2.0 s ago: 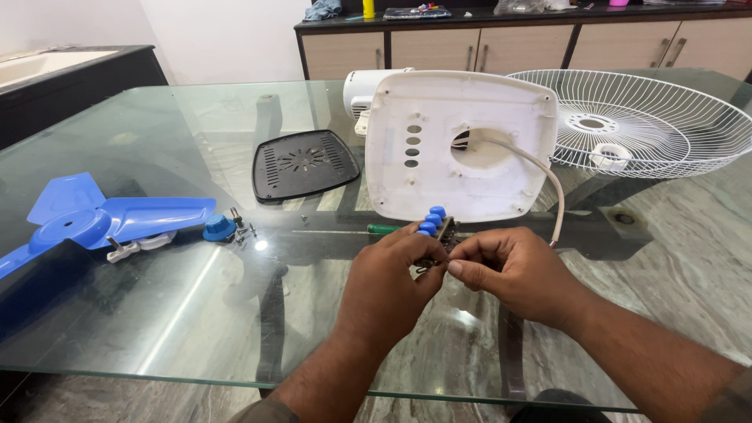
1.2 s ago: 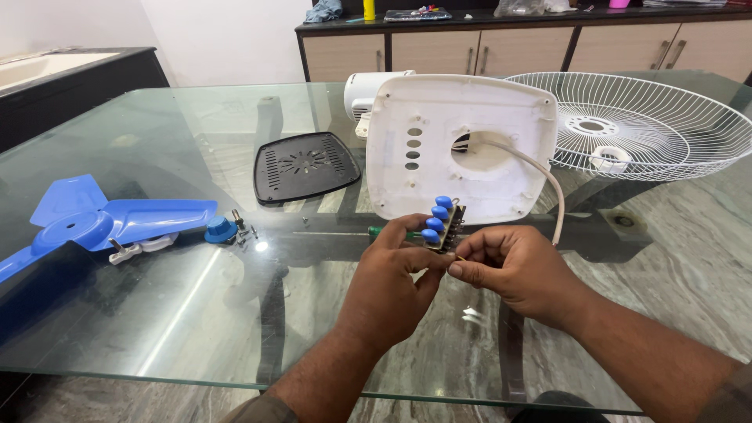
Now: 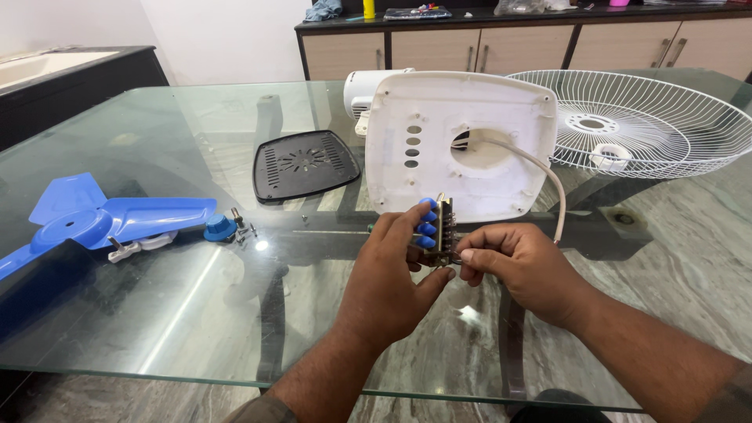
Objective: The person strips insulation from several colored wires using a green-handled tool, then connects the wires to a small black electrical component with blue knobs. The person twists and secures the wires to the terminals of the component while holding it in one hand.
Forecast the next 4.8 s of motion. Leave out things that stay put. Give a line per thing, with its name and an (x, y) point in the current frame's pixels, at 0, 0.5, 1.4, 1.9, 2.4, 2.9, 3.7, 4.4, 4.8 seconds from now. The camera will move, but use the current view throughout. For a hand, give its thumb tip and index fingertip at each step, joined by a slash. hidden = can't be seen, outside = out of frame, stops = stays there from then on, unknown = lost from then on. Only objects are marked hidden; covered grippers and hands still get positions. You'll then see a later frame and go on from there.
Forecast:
black switch with blue knobs: (438, 229) (442, 239) (436, 246) (440, 247) (407, 223) (429, 234) (425, 236) (401, 225) (405, 232)
white cable with colored wires: (458, 250) (463, 253) (461, 251) (462, 254) (448, 247) (453, 266) (445, 271) (458, 250) (442, 257)
left hand: (447, 277)/(425, 203) (465, 286)/(428, 213) (463, 278)/(424, 222) (463, 281)/(429, 221) (421, 257)/(394, 203) (422, 260)/(414, 227) (416, 249)/(399, 247) (395, 237)/(381, 237) (398, 244)/(385, 242)
right hand: (466, 254)/(457, 262) (464, 255)/(462, 265) (468, 257)/(464, 253) (472, 260)/(470, 262) (470, 242)/(464, 233) (439, 278)/(440, 261) (442, 283)/(440, 266) (488, 245)/(483, 238) (453, 268)/(453, 257)

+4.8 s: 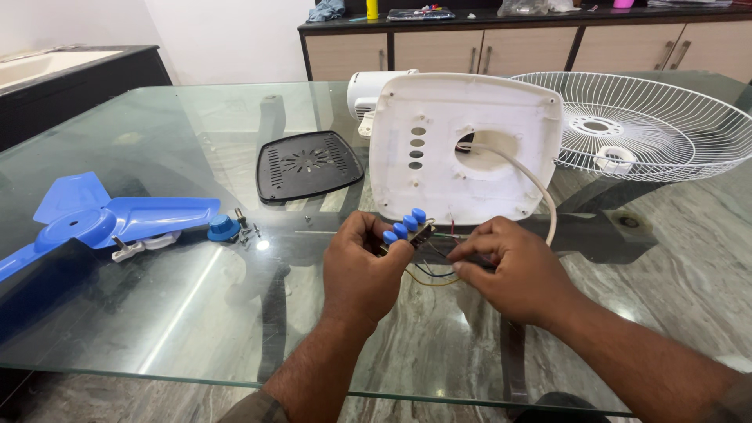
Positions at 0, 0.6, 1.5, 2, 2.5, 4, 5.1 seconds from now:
black switch with blue knobs: (408, 234) (395, 218) (394, 221) (390, 221) (384, 219) (416, 245) (418, 244)
white cable with colored wires: (444, 258) (456, 244) (458, 261) (442, 259) (506, 253) (464, 265) (456, 261)
left hand: (401, 245)/(388, 243) (397, 234)/(379, 237) (394, 236)/(375, 238) (385, 230)/(367, 205) (378, 231)/(355, 201) (411, 238)/(381, 210) (412, 235)/(386, 212)
right hand: (455, 270)/(455, 259) (471, 235)/(473, 230) (489, 239)/(488, 219) (458, 271)/(457, 262) (555, 195)/(563, 188) (471, 238)/(480, 216) (455, 261)/(452, 250)

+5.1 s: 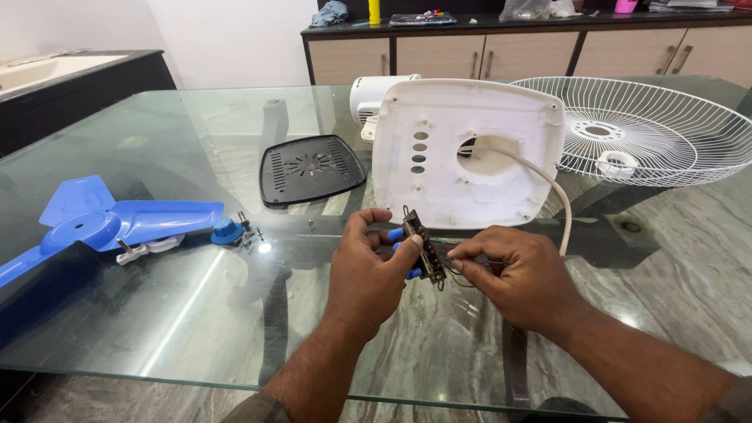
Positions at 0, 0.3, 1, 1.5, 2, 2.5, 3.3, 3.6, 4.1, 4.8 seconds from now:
black switch with blue knobs: (421, 249) (421, 249) (421, 250) (420, 250) (422, 251) (422, 251) (424, 252) (424, 253) (431, 276) (441, 284)
left hand: (415, 240)/(388, 218) (414, 239)/(388, 218) (414, 242)/(388, 220) (414, 241)/(388, 220) (416, 243)/(388, 219) (417, 241)/(389, 219) (418, 244)/(391, 220) (420, 246)/(393, 221) (422, 260)/(405, 231) (445, 259)/(438, 259)

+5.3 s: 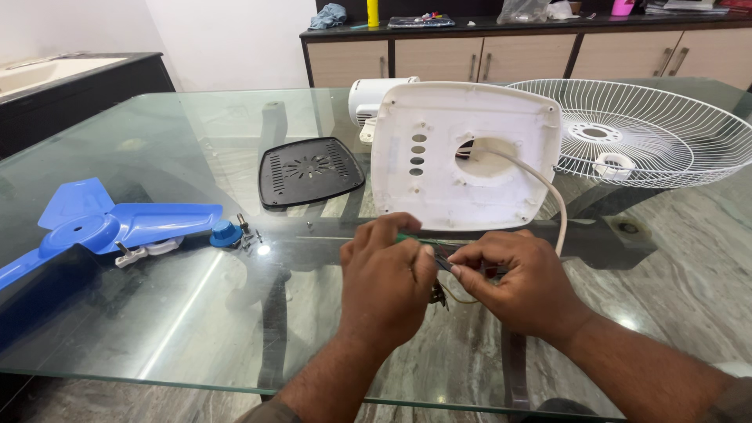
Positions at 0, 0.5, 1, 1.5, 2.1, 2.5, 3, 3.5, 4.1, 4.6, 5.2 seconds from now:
black switch with blue knobs: (435, 289) (428, 272) (425, 271) (418, 259) (418, 257) (418, 256) (419, 256) (424, 260) (431, 268) stops
white cable with colored wires: (454, 264) (472, 268) (465, 269) (455, 268) (454, 268) (455, 269) stops
left hand: (429, 249)/(422, 267) (476, 309)/(400, 235) (466, 309)/(398, 251) (461, 306)/(409, 219) (459, 303)/(409, 210) (459, 301)/(407, 212) (460, 302)/(411, 211) (467, 303)/(414, 221) (473, 306)/(414, 243) (441, 288)/(426, 267) (432, 264)/(428, 263)
right hand: (455, 272)/(454, 265) (472, 243)/(476, 238) (472, 255)/(467, 256) (458, 270)/(451, 261) (452, 277)/(449, 269) (454, 277)/(451, 270) (456, 277)/(453, 269) (454, 278)/(452, 268) (454, 275)/(446, 264) (457, 282)/(459, 269) (453, 279)/(451, 269)

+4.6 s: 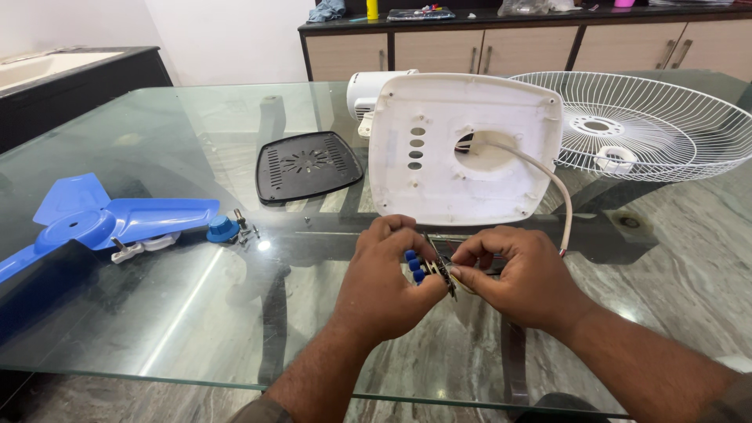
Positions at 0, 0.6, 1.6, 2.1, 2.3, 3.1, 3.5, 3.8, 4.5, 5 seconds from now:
white cable with colored wires: (458, 264) (460, 266) (460, 267) (461, 269) (460, 268) (467, 275) stops
left hand: (441, 283)/(426, 262) (432, 259)/(428, 257) (440, 261)/(427, 255) (439, 267)/(426, 254) (441, 271)/(427, 254) (443, 266)/(427, 250) (440, 268)/(426, 250) (440, 287)/(412, 223) (440, 291)/(420, 219) (439, 286)/(428, 213)
right hand: (457, 276)/(459, 263) (453, 274)/(451, 263) (451, 274)/(441, 254) (450, 273)/(449, 265) (450, 271)/(449, 261) (457, 256)/(445, 265) (453, 265)/(450, 273) (455, 262)/(455, 274) (457, 258)/(453, 277) (455, 262)/(457, 272)

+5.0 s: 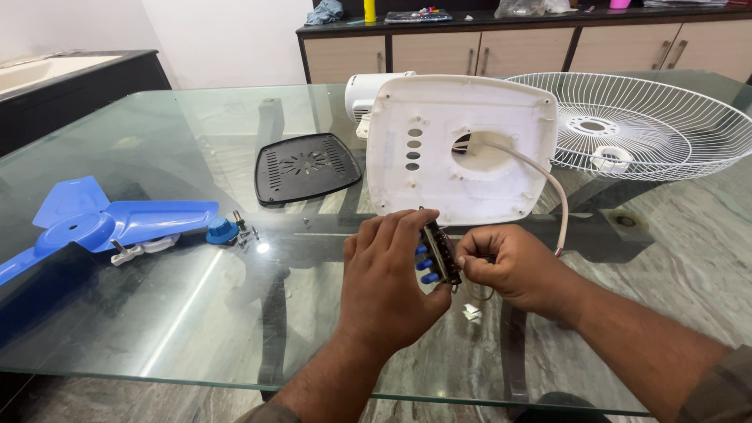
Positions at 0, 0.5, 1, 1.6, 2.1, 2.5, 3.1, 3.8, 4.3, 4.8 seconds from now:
black switch with blue knobs: (437, 255) (437, 246) (442, 250) (439, 264) (435, 267) (433, 264) (431, 269) (430, 268) (430, 263) (430, 259)
left hand: (439, 286)/(428, 213) (431, 274)/(436, 210) (435, 278)/(444, 215) (450, 290)/(427, 220) (445, 296)/(420, 223) (442, 295)/(422, 221) (441, 298)/(416, 227) (441, 295)/(411, 242) (440, 289)/(411, 234) (439, 288)/(413, 227)
right hand: (456, 263)/(458, 272) (465, 247)/(462, 276) (460, 268)/(466, 279) (469, 274)/(468, 270) (474, 236)/(462, 239) (449, 269)/(455, 264) (465, 254)/(469, 250) (472, 253)/(471, 251) (465, 265)/(456, 253) (462, 266)/(457, 257)

